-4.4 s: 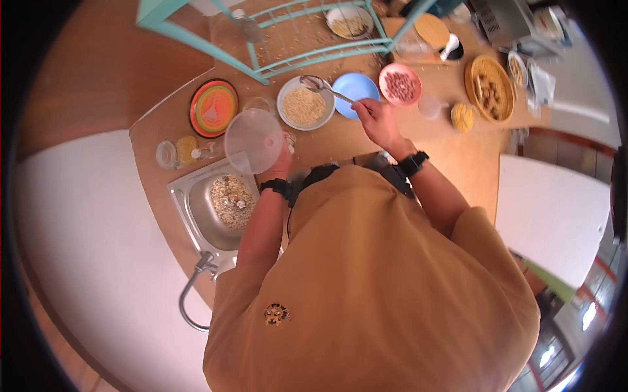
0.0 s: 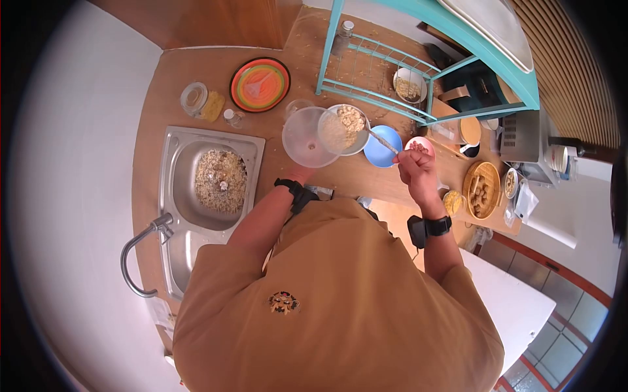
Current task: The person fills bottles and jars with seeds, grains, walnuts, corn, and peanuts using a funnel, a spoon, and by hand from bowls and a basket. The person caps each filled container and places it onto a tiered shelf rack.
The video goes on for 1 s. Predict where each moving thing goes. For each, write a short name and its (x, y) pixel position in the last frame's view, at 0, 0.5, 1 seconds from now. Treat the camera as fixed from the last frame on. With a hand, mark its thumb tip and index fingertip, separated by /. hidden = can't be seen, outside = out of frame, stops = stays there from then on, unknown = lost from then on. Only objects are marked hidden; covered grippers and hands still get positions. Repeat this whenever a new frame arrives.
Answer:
metal spoon: (374, 135) (349, 135) (372, 135)
right hand: (402, 154)/(394, 164) (383, 163)/(383, 162) (381, 150)/(380, 152)

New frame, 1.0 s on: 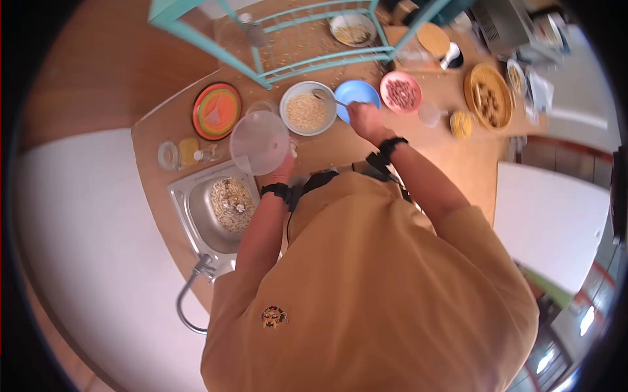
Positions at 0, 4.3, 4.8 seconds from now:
metal spoon: (334, 100) (299, 112) (326, 113)
right hand: (350, 110)/(350, 111) (338, 121)/(340, 119) (339, 117)/(343, 123)

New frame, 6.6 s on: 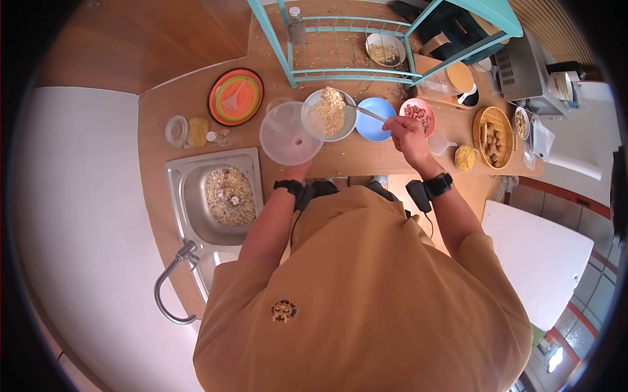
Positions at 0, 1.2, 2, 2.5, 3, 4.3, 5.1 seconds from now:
metal spoon: (357, 109) (354, 120) (352, 117) (361, 110) (330, 133) (353, 117) (350, 126)
right hand: (389, 122)/(383, 131) (374, 133)/(375, 136) (377, 130)/(371, 136) (394, 123)/(389, 134) (370, 144)/(367, 150) (375, 134)/(373, 137) (369, 138)/(368, 142)

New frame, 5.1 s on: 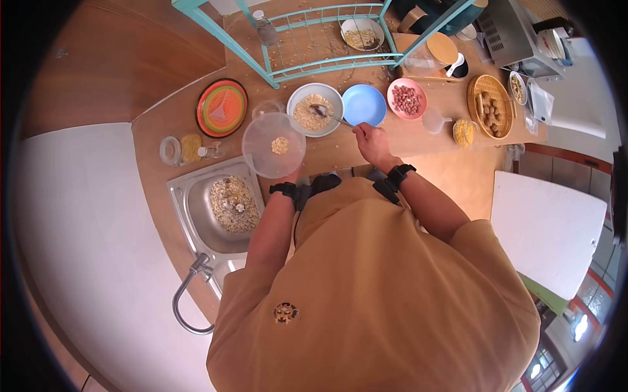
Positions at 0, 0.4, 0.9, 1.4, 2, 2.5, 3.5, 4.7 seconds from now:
large translucent plastic funnel: (274, 145) (268, 144) (268, 146) (271, 144) (292, 133) (301, 124) (293, 117) (299, 113)
left hand: (294, 137)/(297, 140) (291, 137)/(294, 141) (290, 136)/(291, 141) (295, 137)/(292, 136) (295, 141)/(283, 131) (296, 144)/(287, 140) stops
right hand: (356, 128)/(357, 131) (355, 128)/(357, 130) (350, 131)/(354, 129) (316, 152)/(314, 130) (288, 153)/(281, 138) (289, 147)/(289, 136) (284, 139)/(285, 139) (291, 128)/(291, 131)

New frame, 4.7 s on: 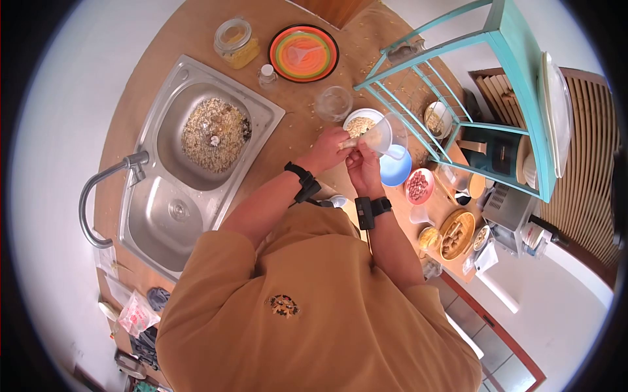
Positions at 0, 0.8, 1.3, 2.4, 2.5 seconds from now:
large translucent plastic funnel: (381, 138) (375, 138) (370, 133) (408, 163) (421, 181)
right hand: (363, 141)/(360, 142) (367, 142)/(360, 143) (374, 144)/(361, 143) (407, 177)/(396, 179) (419, 195)/(408, 196)

